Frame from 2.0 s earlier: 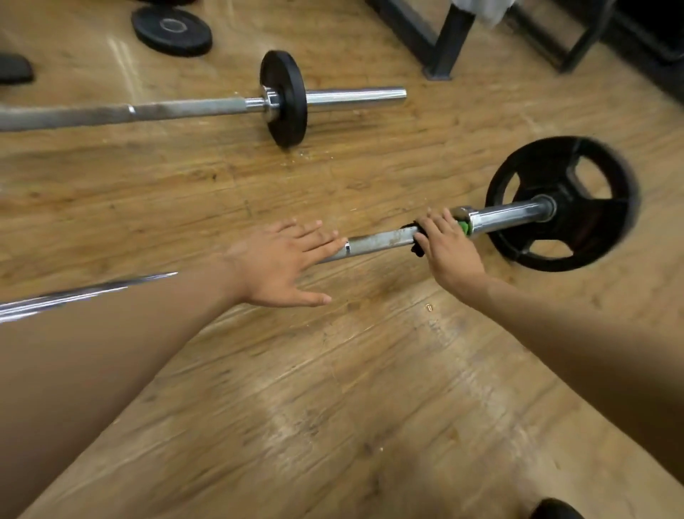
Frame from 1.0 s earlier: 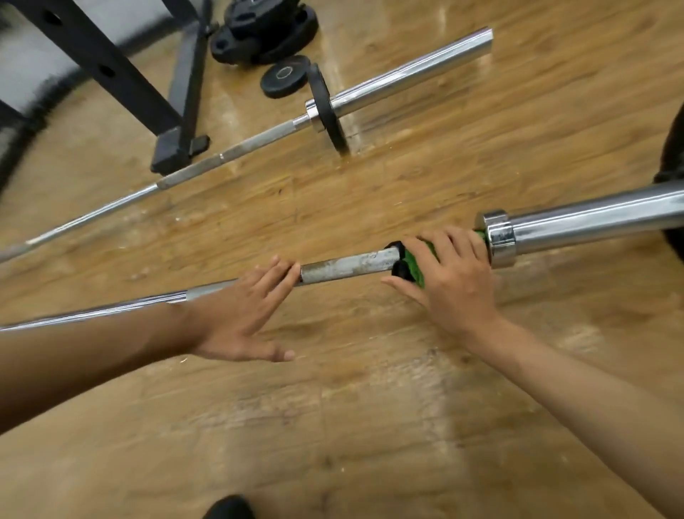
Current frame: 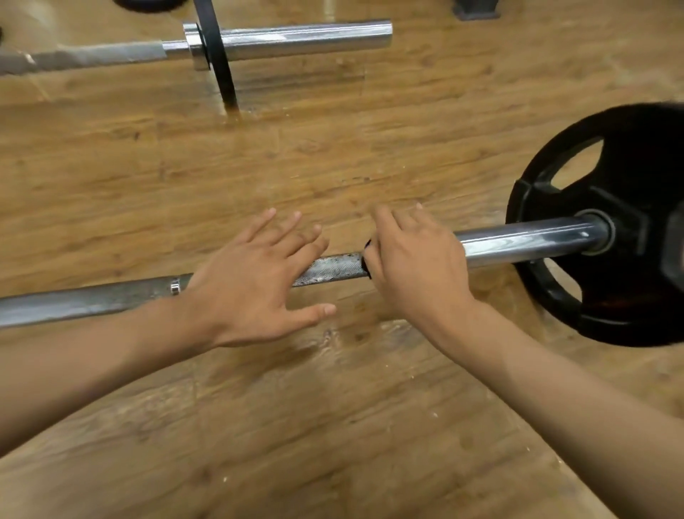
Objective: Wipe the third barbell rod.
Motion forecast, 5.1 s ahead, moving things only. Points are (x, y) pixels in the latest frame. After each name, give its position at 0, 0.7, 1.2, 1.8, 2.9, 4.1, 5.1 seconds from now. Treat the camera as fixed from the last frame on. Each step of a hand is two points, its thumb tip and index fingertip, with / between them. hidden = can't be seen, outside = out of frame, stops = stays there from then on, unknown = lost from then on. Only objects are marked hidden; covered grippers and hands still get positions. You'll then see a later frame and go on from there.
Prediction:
green and black cloth: (371, 255) (405, 311) (424, 362) (418, 356) (386, 225) (383, 212) (416, 377)
steel barbell with large black plate: (342, 268) (358, 323) (382, 375) (378, 378) (346, 245) (342, 219) (395, 423)
left hand: (336, 302)/(319, 239) (346, 395)/(341, 291) (324, 493)/(360, 360) (313, 447)/(363, 358) (330, 299)/(350, 218) (331, 269)/(342, 199) outside/(381, 414)
right hand: (380, 234)/(384, 216) (398, 300)/(404, 286) (418, 359)/(414, 331) (421, 350)/(411, 316) (387, 216)/(388, 191) (382, 220)/(387, 191) (420, 372)/(420, 351)

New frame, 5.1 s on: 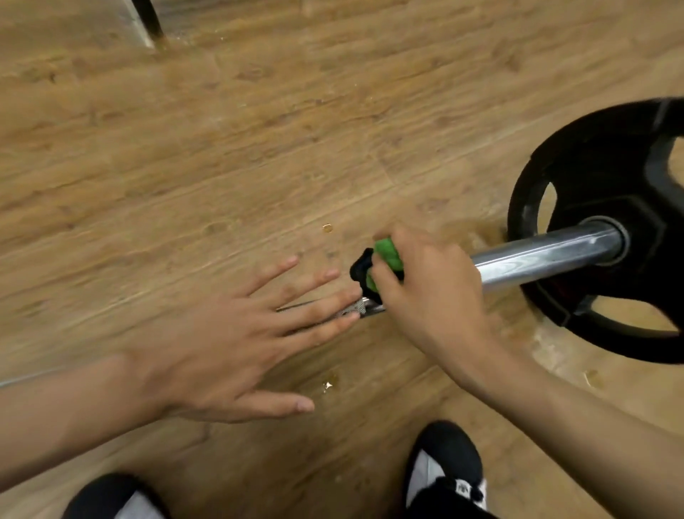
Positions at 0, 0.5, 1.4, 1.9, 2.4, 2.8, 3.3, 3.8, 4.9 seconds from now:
green and black cloth: (379, 266) (402, 315) (381, 263) (359, 201) (348, 158) (335, 128) (335, 145) (367, 196) (489, 206)
steel barbell with large black plate: (363, 305) (360, 341) (332, 276) (332, 223) (306, 162) (297, 135) (306, 161) (335, 222) (429, 243)
left hand: (318, 390)/(350, 299) (321, 444)/(356, 335) (315, 347)/(343, 268) (317, 289)/(321, 200) (322, 197)/(288, 128) (316, 168)/(284, 108) (325, 203)/(293, 135) (350, 279)/(323, 189) (394, 327)/(401, 232)
right hand: (381, 259)/(381, 245) (408, 328)/(402, 281) (382, 254)/(375, 236) (361, 191)/(359, 167) (352, 170)/(352, 130) (343, 132)/(344, 93) (333, 137)/(338, 137) (376, 174)/(369, 167) (487, 204)/(480, 183)

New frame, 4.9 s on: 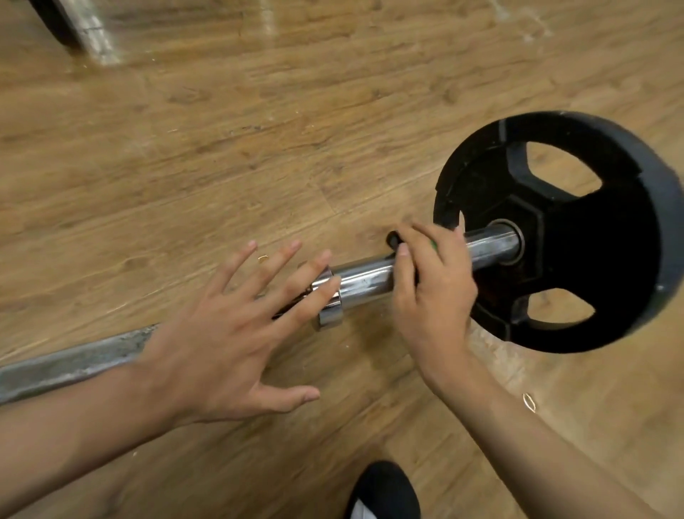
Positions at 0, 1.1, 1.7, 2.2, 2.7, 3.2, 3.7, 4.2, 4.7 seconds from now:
green and black cloth: (411, 244) (380, 208) (419, 144) (416, 112) (386, 117) (409, 178) (401, 244) (408, 288) (397, 338)
steel barbell with large black plate: (353, 284) (309, 233) (303, 173) (292, 147) (302, 160) (326, 215) (351, 277) (359, 322) (354, 370)
left hand: (316, 376)/(324, 273) (297, 274)/(299, 192) (278, 212)/(283, 134) (266, 187)/(273, 103) (273, 213)/(280, 124) (289, 304)/(305, 202) (278, 368)/(331, 291) (295, 442)/(348, 349) (305, 477)/(358, 402)
right hand: (409, 242)/(403, 220) (383, 212)/(375, 184) (420, 147)/(425, 119) (424, 124)/(424, 105) (389, 116)/(388, 103) (408, 170)/(406, 165) (383, 252)/(379, 221) (377, 281)/(370, 273) (368, 355)/(350, 329)

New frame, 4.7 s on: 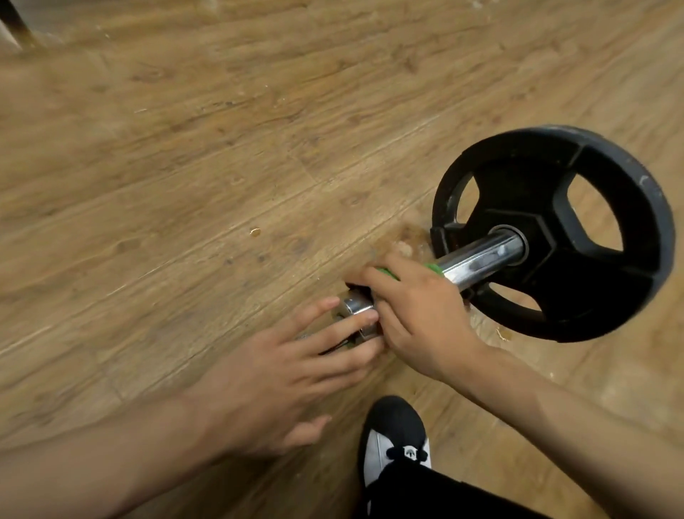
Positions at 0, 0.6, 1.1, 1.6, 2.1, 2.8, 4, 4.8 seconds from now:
green and black cloth: (395, 275) (432, 255) (407, 212) (368, 169) (326, 103) (358, 41) (322, 88) (411, 152)
steel barbell with large black plate: (360, 308) (378, 291) (357, 240) (320, 178) (279, 109) (259, 56) (285, 113) (355, 197)
left hand: (329, 404)/(367, 335) (327, 389)/(368, 313) (307, 324)/(339, 253) (299, 248)/(302, 177) (264, 174)/(260, 83) (231, 108)/(237, 50) (272, 188)/(263, 104) (313, 283)/(328, 209)
right hand: (373, 291)/(352, 275) (429, 267)/(414, 240) (413, 224)/(401, 195) (370, 186)/(352, 157) (323, 121)/(312, 88) (351, 56)/(360, 22) (314, 87)/(299, 80) (416, 157)/(402, 145)

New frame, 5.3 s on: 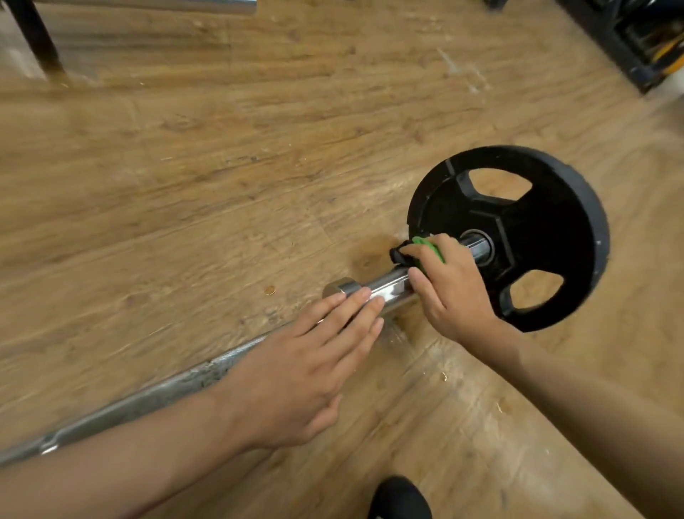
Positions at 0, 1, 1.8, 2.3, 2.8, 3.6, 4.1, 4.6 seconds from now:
green and black cloth: (421, 251) (627, 167) (499, 169) (480, 163) (473, 157) (461, 149) (467, 143) (458, 166)
steel barbell with large black plate: (390, 289) (519, 200) (493, 184) (487, 176) (483, 175) (448, 175) (471, 158) (449, 164)
left hand: (340, 380)/(366, 302) (559, 169)/(496, 139) (556, 143)/(521, 88) (548, 127)/(513, 96) (542, 124)/(508, 99) (541, 124)/(492, 101) (523, 125)/(500, 103) (513, 116)/(496, 99)
right hand: (409, 261)/(404, 251) (624, 175)/(598, 151) (492, 156)/(469, 141) (476, 166)/(460, 153) (472, 162)/(456, 153) (459, 156)/(447, 151) (464, 145)/(448, 140) (456, 147)/(444, 143)

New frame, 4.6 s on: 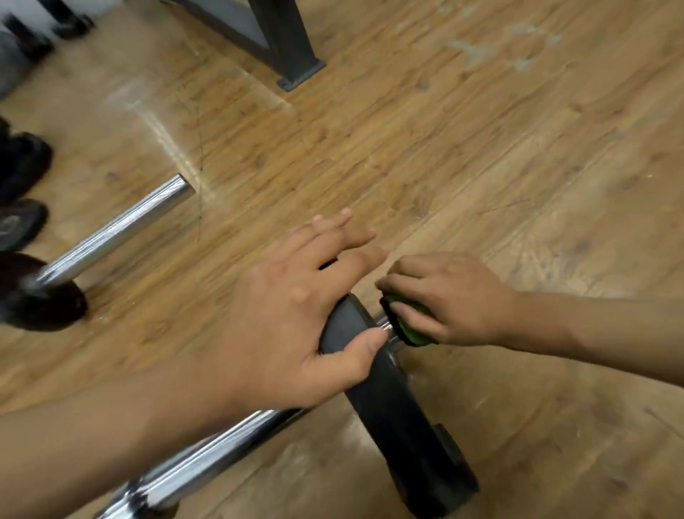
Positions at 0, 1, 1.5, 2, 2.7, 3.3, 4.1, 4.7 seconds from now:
green and black cloth: (408, 319) (430, 355) (438, 368) (414, 349) (384, 325) (367, 296) (386, 316) (405, 311)
steel barbell with large black plate: (321, 398) (392, 474) (413, 498) (327, 439) (271, 416) (249, 396) (244, 429) (303, 409)
left hand: (376, 318)/(380, 251) (482, 511)/(495, 361) outside/(489, 398) (426, 352)/(399, 279) (410, 338)/(399, 252) (397, 318)/(392, 246) (428, 390)/(416, 283) (400, 322)/(379, 239)
right hand: (387, 299)/(382, 282) (444, 386)/(424, 345) (423, 354)/(428, 342) (388, 310)/(400, 310) (363, 278)/(373, 279) (372, 284)/(368, 265) (368, 278)/(361, 263) (402, 315)/(396, 296)

